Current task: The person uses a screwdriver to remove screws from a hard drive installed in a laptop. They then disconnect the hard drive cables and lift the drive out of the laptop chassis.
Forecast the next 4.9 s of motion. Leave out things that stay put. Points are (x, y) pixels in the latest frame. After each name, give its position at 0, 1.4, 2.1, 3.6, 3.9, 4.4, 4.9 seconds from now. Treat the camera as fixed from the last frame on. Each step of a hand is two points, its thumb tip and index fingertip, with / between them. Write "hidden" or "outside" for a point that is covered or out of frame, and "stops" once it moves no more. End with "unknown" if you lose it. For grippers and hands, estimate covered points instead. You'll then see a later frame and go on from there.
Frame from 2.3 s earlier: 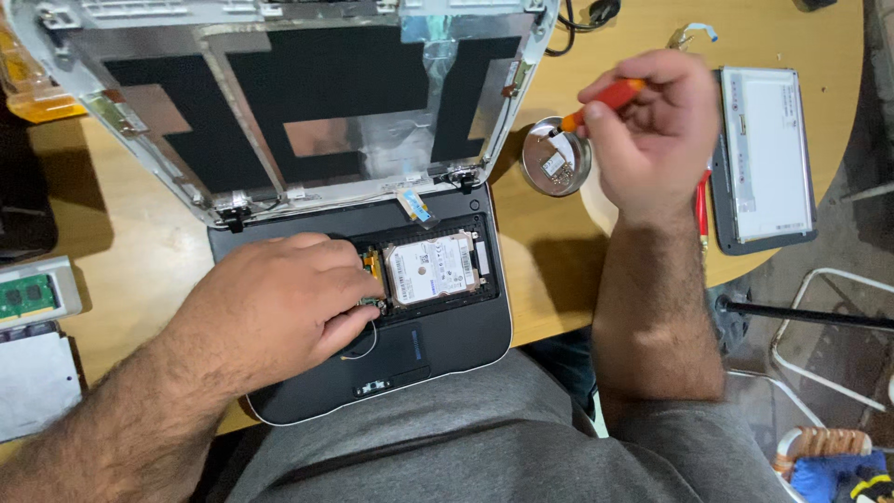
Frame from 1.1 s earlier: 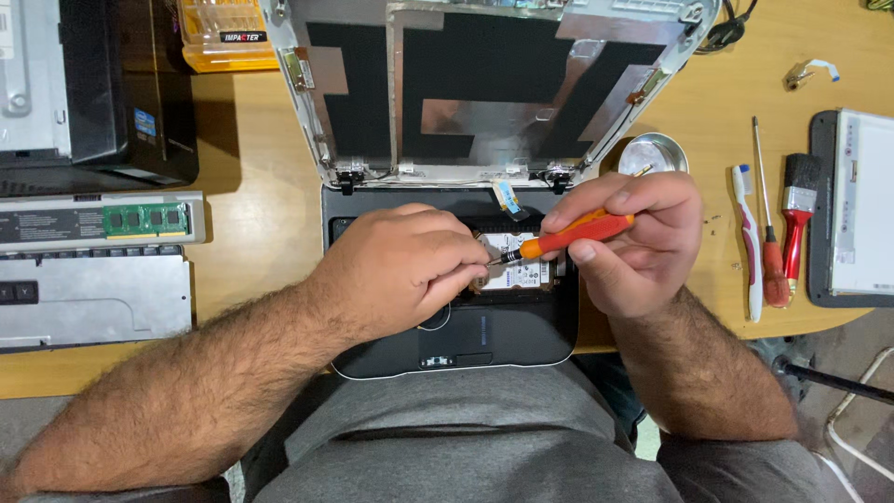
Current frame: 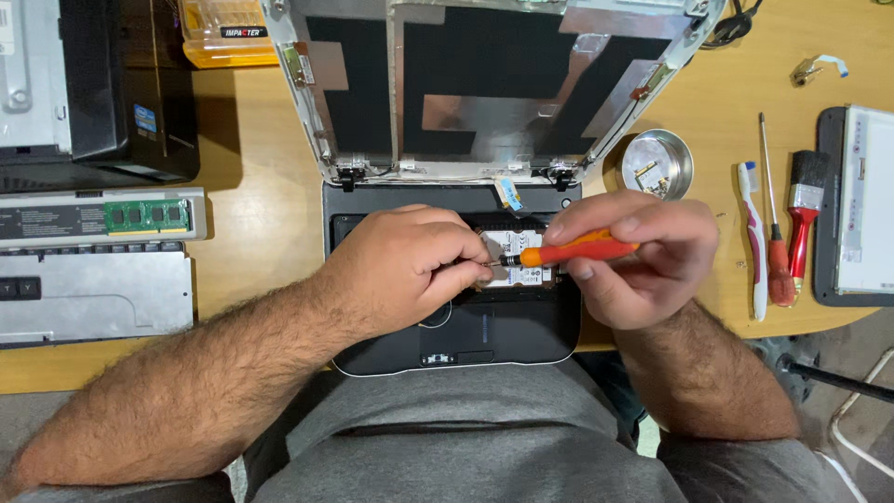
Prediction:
red and orange precision screwdriver: (562, 253) (640, 231) (604, 234) stops
left hand: (486, 272)/(480, 271) (479, 279)/(486, 250) (465, 298)/(466, 274) (464, 302)/(462, 275) (464, 301)/(467, 271) stops
right hand: (581, 259)/(624, 231) (665, 237)/(721, 226) (608, 245)/(642, 234) (605, 244)/(642, 229) (592, 251)/(632, 243) (629, 247)/(633, 240) (587, 245)/(642, 231)

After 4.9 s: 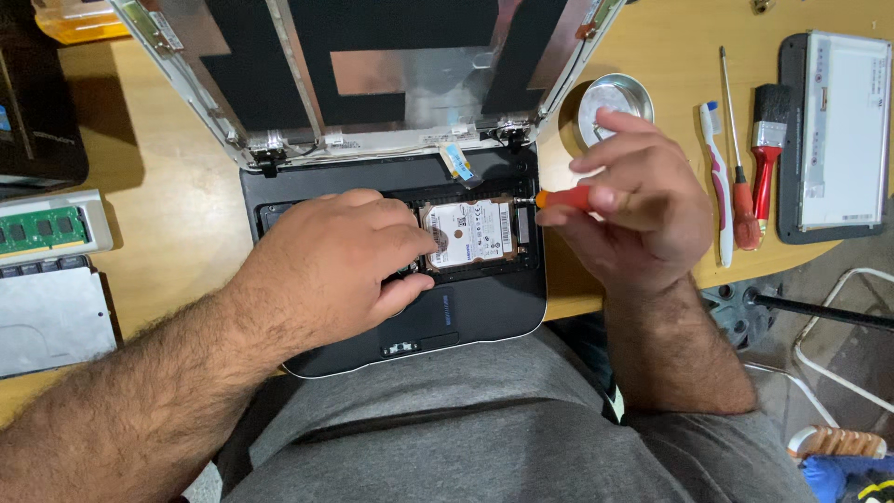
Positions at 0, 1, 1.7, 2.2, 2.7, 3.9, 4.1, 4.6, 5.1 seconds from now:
right hand: (544, 214)/(600, 194) (584, 206)/(602, 163) (585, 188)/(597, 175) (554, 209)/(601, 191) (600, 199)/(590, 186) (544, 208)/(581, 195) (554, 201)/(589, 181) (544, 205)/(585, 205) (556, 191)/(589, 169)

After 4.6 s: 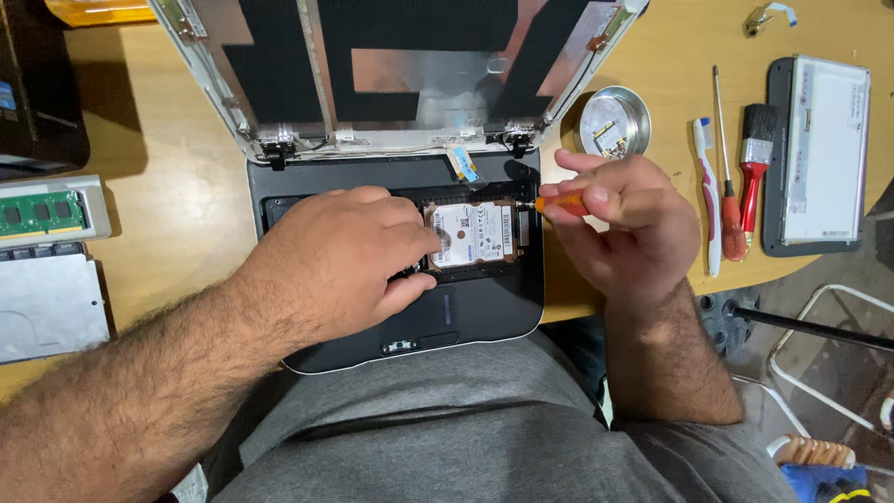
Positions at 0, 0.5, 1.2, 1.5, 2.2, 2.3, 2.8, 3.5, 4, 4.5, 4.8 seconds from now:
red and orange precision screwdriver: (556, 204) (566, 191) (682, 114) (660, 114) (625, 188) (574, 214) (527, 233) (525, 238) (518, 255) (512, 269) (511, 270)
left hand: (425, 287)/(427, 253) (424, 284)/(425, 254) (425, 287)/(423, 256) (425, 288)/(421, 258) (444, 276)/(459, 237) (443, 276)/(459, 231) (450, 270)/(453, 258) (442, 257)/(458, 254) (434, 256)/(449, 258) (440, 264)/(447, 259) (437, 264)/(440, 258)
right hand: (551, 208)/(593, 209) (563, 195)/(599, 174) (695, 109)/(740, 96) (667, 106)/(709, 89) (661, 187)/(717, 168) (605, 214)/(655, 185) (561, 234)/(604, 206) (556, 242)/(608, 227) (547, 269)/(596, 260) (528, 286)/(568, 287) (525, 286)/(570, 292)

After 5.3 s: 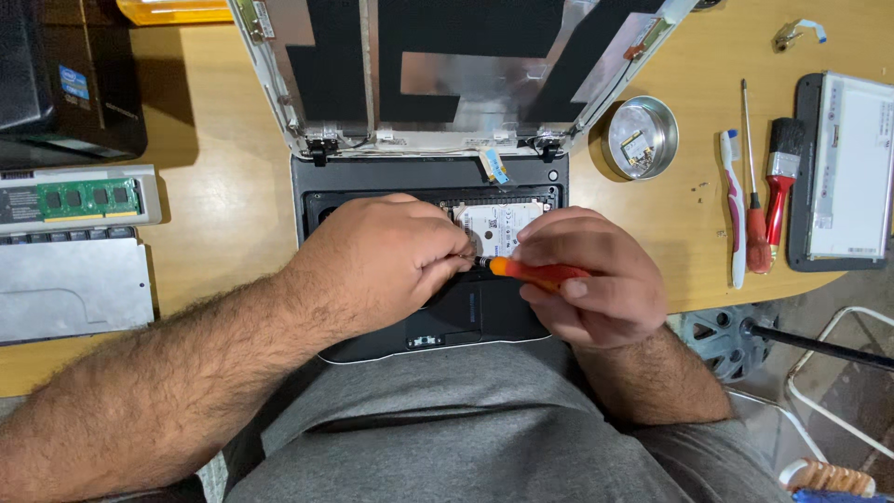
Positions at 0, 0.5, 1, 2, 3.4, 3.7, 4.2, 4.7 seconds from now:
red and orange precision screwdriver: (531, 272) (545, 264) (614, 259) (596, 263) (590, 261) stops
left hand: (463, 264)/(458, 260) (468, 282)/(474, 232) (460, 290)/(467, 256) stops
right hand: (528, 285)/(567, 290) (553, 282)/(604, 286) (626, 270)/(680, 259) (593, 265)/(629, 269) (572, 290)/(619, 271) (569, 281)/(621, 266) (611, 277)/(625, 274) (573, 265)/(633, 270)

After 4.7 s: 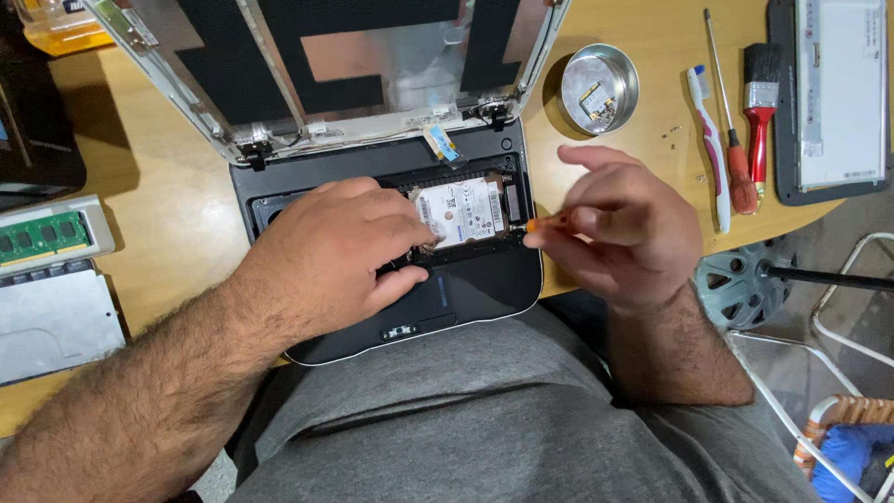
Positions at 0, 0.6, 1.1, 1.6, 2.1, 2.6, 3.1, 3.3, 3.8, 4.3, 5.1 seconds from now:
red and orange precision screwdriver: (545, 224) (551, 227) (545, 222) (553, 222) (555, 212) (557, 216) (544, 226) (542, 226) (554, 218) (550, 223) (554, 239)
right hand: (531, 234)/(586, 231) (535, 242)/(599, 242) (560, 221)/(578, 219) (533, 238)/(593, 213) (568, 218)/(588, 201) (541, 218)/(599, 216) (559, 231)/(573, 217) (521, 239)/(584, 235) (540, 225)/(590, 208) (560, 227)/(585, 201) (562, 246)/(599, 240)

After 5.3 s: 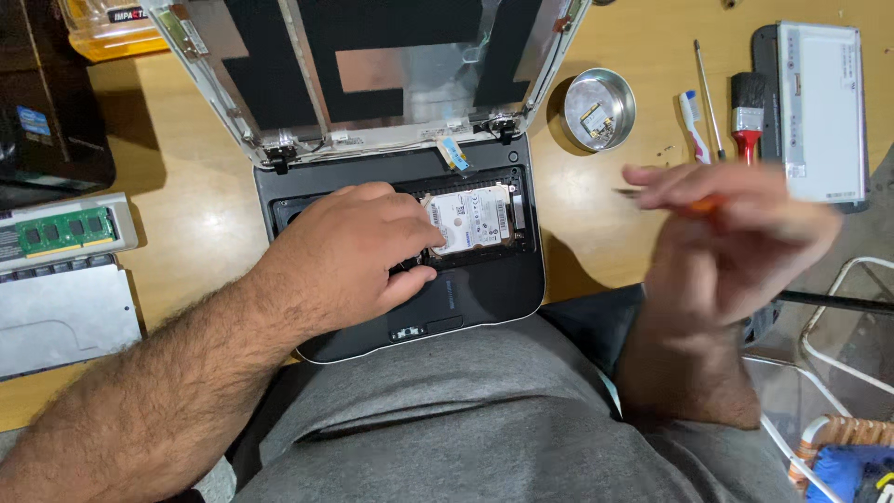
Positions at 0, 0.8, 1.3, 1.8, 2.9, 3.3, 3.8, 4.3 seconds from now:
red and orange precision screwdriver: (684, 203) (628, 110) (658, 101) (696, 103) (480, 258) (499, 248) (505, 242) (468, 244)
small wireless card with white label: (594, 120) (591, 118) (611, 103) (649, 85) (453, 242) (452, 236) (458, 227) (424, 235)
left hand: (428, 276)/(436, 247) (424, 276)/(430, 248) (424, 277)/(430, 249) (426, 278)/(434, 248) (447, 258)/(433, 258) (431, 235)/(410, 260) (384, 194)/(398, 181) (370, 240)/(366, 244)
right hand: (676, 184)/(724, 203) (597, 132)/(613, 122) (617, 113)/(627, 103) (656, 100)/(668, 53) (454, 245)/(437, 220) (444, 252)/(457, 214) (449, 240)/(460, 217) (446, 246)/(439, 242)

